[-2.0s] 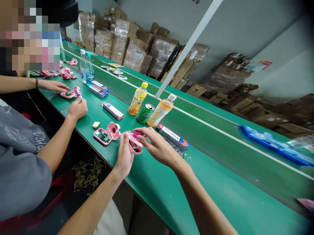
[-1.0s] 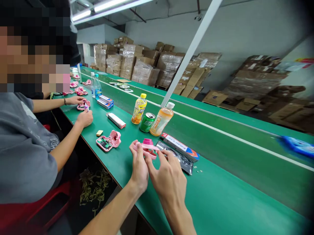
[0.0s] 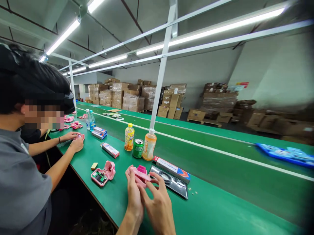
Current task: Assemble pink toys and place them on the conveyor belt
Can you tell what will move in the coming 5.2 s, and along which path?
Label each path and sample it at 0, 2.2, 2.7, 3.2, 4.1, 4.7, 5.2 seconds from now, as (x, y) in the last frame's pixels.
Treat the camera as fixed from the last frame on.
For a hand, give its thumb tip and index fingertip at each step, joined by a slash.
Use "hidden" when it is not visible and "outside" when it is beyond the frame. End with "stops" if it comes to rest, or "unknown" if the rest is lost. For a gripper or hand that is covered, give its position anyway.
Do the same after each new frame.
pink toy camera: (140, 175) (228, 180) (280, 210) stops
pink toy camera: (103, 174) (103, 174) (112, 171) (170, 219) stops
small flat battery: (94, 166) (94, 166) (94, 166) (94, 166) (144, 204) (140, 205) (133, 196)
right hand: (140, 182)/(139, 181) (227, 179)/(237, 179) unknown

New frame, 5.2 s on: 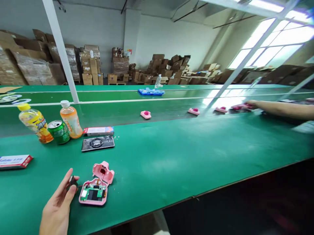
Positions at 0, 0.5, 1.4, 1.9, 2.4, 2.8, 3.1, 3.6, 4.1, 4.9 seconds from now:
pink toy camera: (97, 186) (97, 186) (90, 179) (99, 177) (102, 177) (99, 177) (100, 182) (74, 190) (73, 177) (83, 169)
small flat battery: (73, 181) (91, 178) (108, 201) (116, 215) (107, 218) (110, 203) (107, 194) (81, 191) hidden hidden
left hand: (75, 179)/(70, 170) (83, 189)/(83, 180) (96, 205)/(94, 181) (92, 193)/(98, 186) (99, 208)/(101, 190) (96, 208)/(101, 189) (96, 207)/(100, 189) (60, 200)/(63, 177) (60, 174)/(76, 163) (67, 167)/(72, 159)

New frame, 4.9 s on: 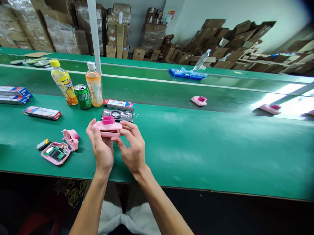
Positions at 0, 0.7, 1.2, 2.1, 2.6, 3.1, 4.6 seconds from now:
pink toy camera: (108, 127) (143, 109) (149, 92) stops
pink toy camera: (61, 148) (61, 148) (69, 149) (111, 154) stops
small flat battery: (43, 144) (43, 144) (48, 145) (99, 142) (98, 142) (98, 142) (112, 151)
left hand: (91, 125)/(95, 120) (71, 158)/(65, 145) (53, 145)/(56, 140) (100, 140)/(105, 134) (100, 141)/(105, 134) (103, 140)/(106, 134) (115, 154)/(116, 148)
right hand: (113, 135)/(114, 133) (154, 115)/(158, 115) (157, 113)/(164, 107) (104, 146)/(100, 145) (98, 139)/(95, 142) (101, 140)/(102, 145) unknown

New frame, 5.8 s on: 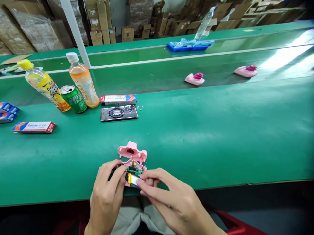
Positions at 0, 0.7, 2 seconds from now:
left hand: (121, 172)/(128, 166) (121, 174)/(127, 166) (127, 186)/(130, 178)
right hand: (149, 184)/(135, 183) (142, 187)/(130, 180) (123, 143)/(142, 151)

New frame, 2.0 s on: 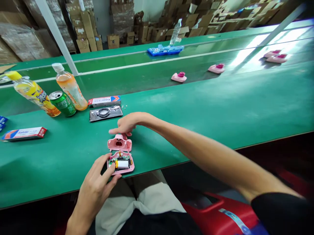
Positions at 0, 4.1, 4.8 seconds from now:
pink toy camera: (120, 155) (110, 136) (122, 144)
right hand: (110, 137)/(126, 141) (112, 145)/(110, 141) (117, 153)/(120, 147)

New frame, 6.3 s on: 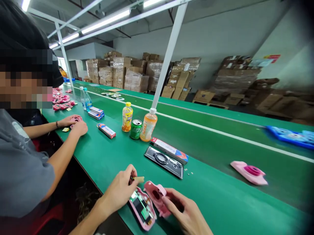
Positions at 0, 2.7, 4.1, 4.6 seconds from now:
pink toy camera: (149, 203) (152, 196) (153, 196) (153, 199)
small flat battery: (138, 180) (149, 201) (155, 209) (161, 214)
left hand: (142, 180)/(138, 180) (146, 204)/(144, 194) (144, 200)/(152, 197) (146, 204)/(150, 201)

